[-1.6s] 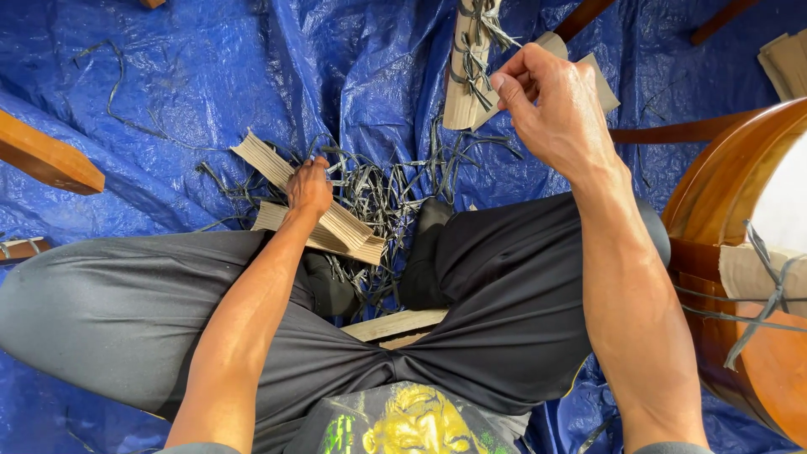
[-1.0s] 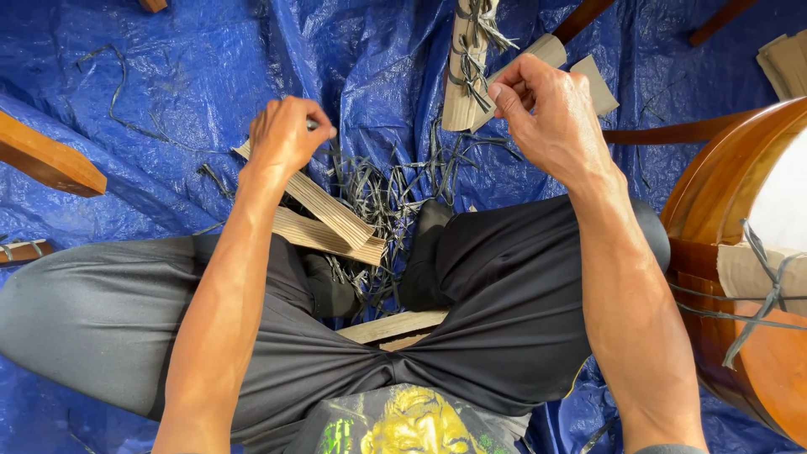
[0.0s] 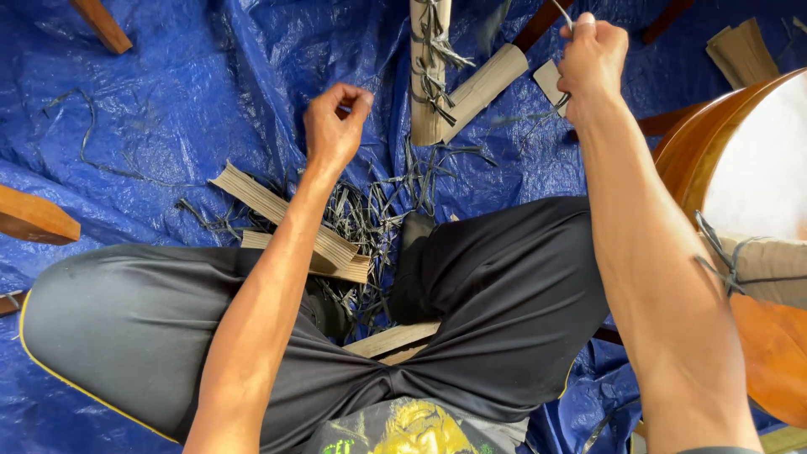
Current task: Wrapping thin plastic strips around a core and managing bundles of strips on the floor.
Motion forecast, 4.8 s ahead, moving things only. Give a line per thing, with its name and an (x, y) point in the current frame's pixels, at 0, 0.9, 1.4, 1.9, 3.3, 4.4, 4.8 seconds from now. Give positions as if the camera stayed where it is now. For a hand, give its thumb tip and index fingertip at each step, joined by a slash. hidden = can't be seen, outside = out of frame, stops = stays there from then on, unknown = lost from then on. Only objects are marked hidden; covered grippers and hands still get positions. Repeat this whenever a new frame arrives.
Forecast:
thin grey plastic tying strip: (504, 32) (431, 121) (432, 123) (418, 131) (417, 126) (407, 130) (418, 126)
left hand: (370, 97)/(369, 100) (407, 129)/(413, 116) (402, 121)/(406, 114) (394, 121)/(392, 131) (415, 140)/(407, 142) (399, 135)/(405, 126) (414, 123)/(405, 146)
right hand: (586, 14)/(565, 38) (443, 115)/(445, 120) (459, 120)/(455, 124) (433, 145)/(443, 143) (425, 125)/(421, 118) (415, 137)/(408, 125) (425, 136)/(428, 131)

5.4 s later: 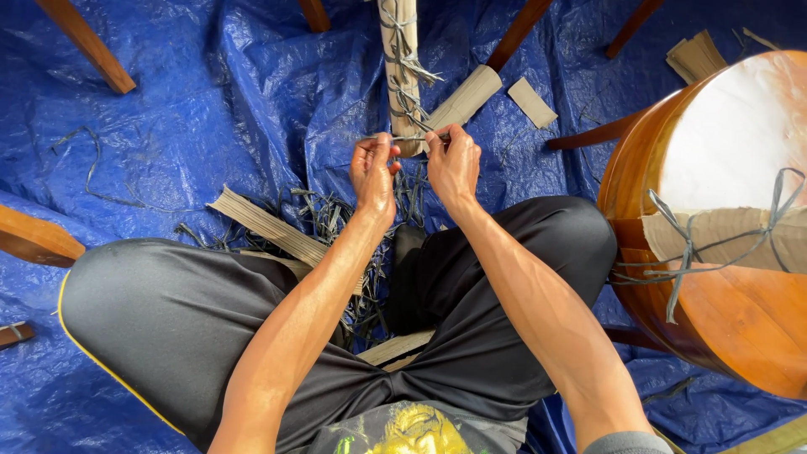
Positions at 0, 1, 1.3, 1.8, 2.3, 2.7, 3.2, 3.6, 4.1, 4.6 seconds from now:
left hand: (386, 135)/(387, 140) (402, 135)/(400, 125) (409, 139)/(407, 130) (407, 134)/(405, 134) (386, 127)/(387, 129) (408, 137)/(404, 132) (412, 136)/(406, 120) (401, 143)/(404, 130) stops
right hand: (432, 133)/(434, 141) (424, 124)/(430, 132) (410, 128)/(414, 129) (415, 142)/(414, 132) (413, 136)/(414, 130) (410, 135)/(410, 129) (410, 136)/(408, 133) (416, 126)/(415, 127) (412, 127)/(421, 125) (405, 144)/(412, 137)

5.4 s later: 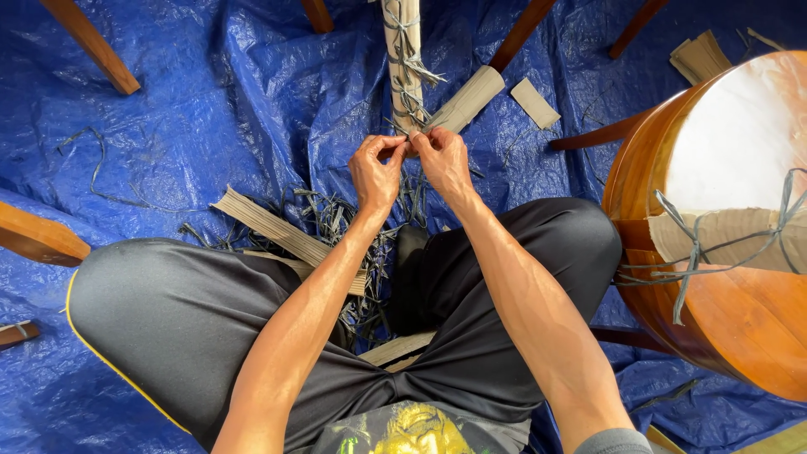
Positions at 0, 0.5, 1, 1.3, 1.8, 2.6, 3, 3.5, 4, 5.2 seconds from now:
thin grey plastic tying strip: (406, 136) (407, 135) (409, 133) (411, 136) (410, 139) (386, 177) stops
left hand: (407, 144)/(404, 138) (408, 144)/(403, 143) (408, 143)/(394, 138) (406, 145)/(391, 136) (394, 145)/(386, 133) unknown
right hand: (414, 132)/(415, 145) (412, 133)/(417, 144) (412, 136)/(413, 134) (407, 139)/(409, 139) (426, 131)/(431, 137) (368, 147)/(375, 145) (301, 176)/(311, 169) (285, 200)/(290, 192) (269, 218)/(276, 214) (311, 293)/(325, 282)

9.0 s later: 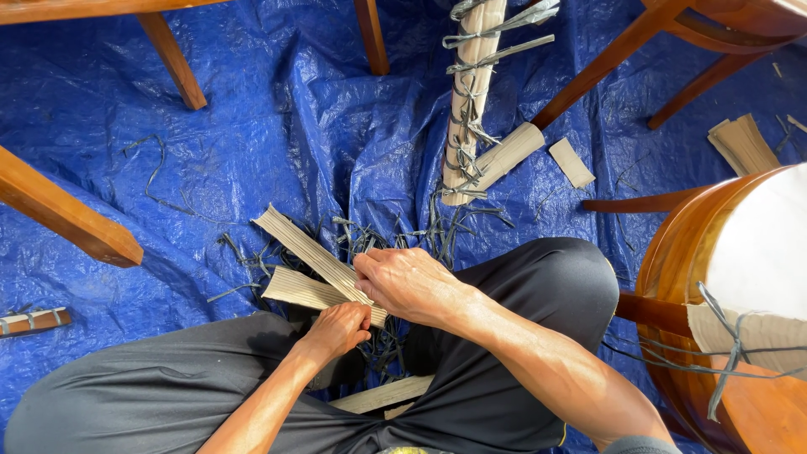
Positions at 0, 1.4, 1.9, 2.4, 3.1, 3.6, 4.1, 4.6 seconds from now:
long corrugated cardboard strip: (315, 256) (315, 256) (315, 256) (315, 256) (315, 256) (315, 256) (322, 232) (296, 222)
left hand: (368, 336)/(359, 327) (366, 337)/(359, 325) (367, 337)/(358, 325) (365, 338)/(357, 325) (333, 293)/(333, 273) (360, 334)/(351, 306) (181, 363)/(157, 336) (331, 347)/(336, 336)
right hand: (357, 284)/(370, 278) (357, 284)/(371, 277) (358, 283)/(371, 276) (358, 281)/(371, 275) (347, 280)/(359, 271) (337, 255)/(341, 248) (339, 270)/(344, 244) (331, 250)/(333, 239)

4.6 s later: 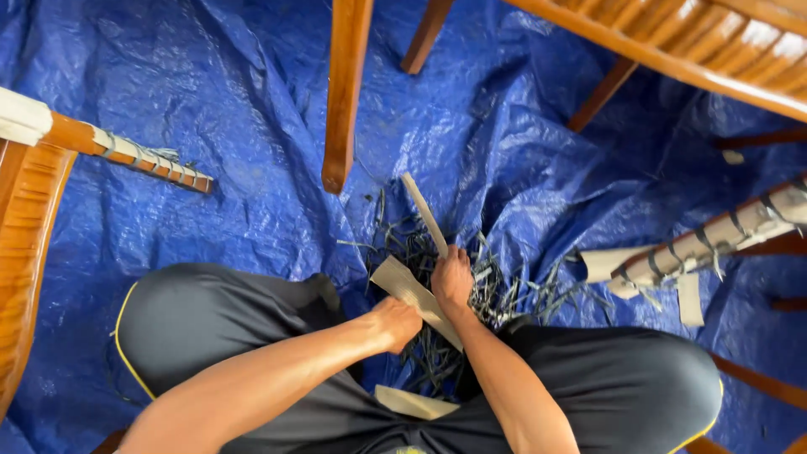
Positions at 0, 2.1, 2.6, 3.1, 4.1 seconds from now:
long corrugated cardboard strip: (427, 221) (382, 102) (377, 136) (396, 149) (384, 75)
left hand: (401, 344)/(408, 335) (418, 375)/(421, 375) unknown
right hand: (442, 260)/(448, 253) (426, 123)/(424, 101) (428, 156)/(428, 137) (437, 171)/(438, 145) (389, 118)/(389, 108)

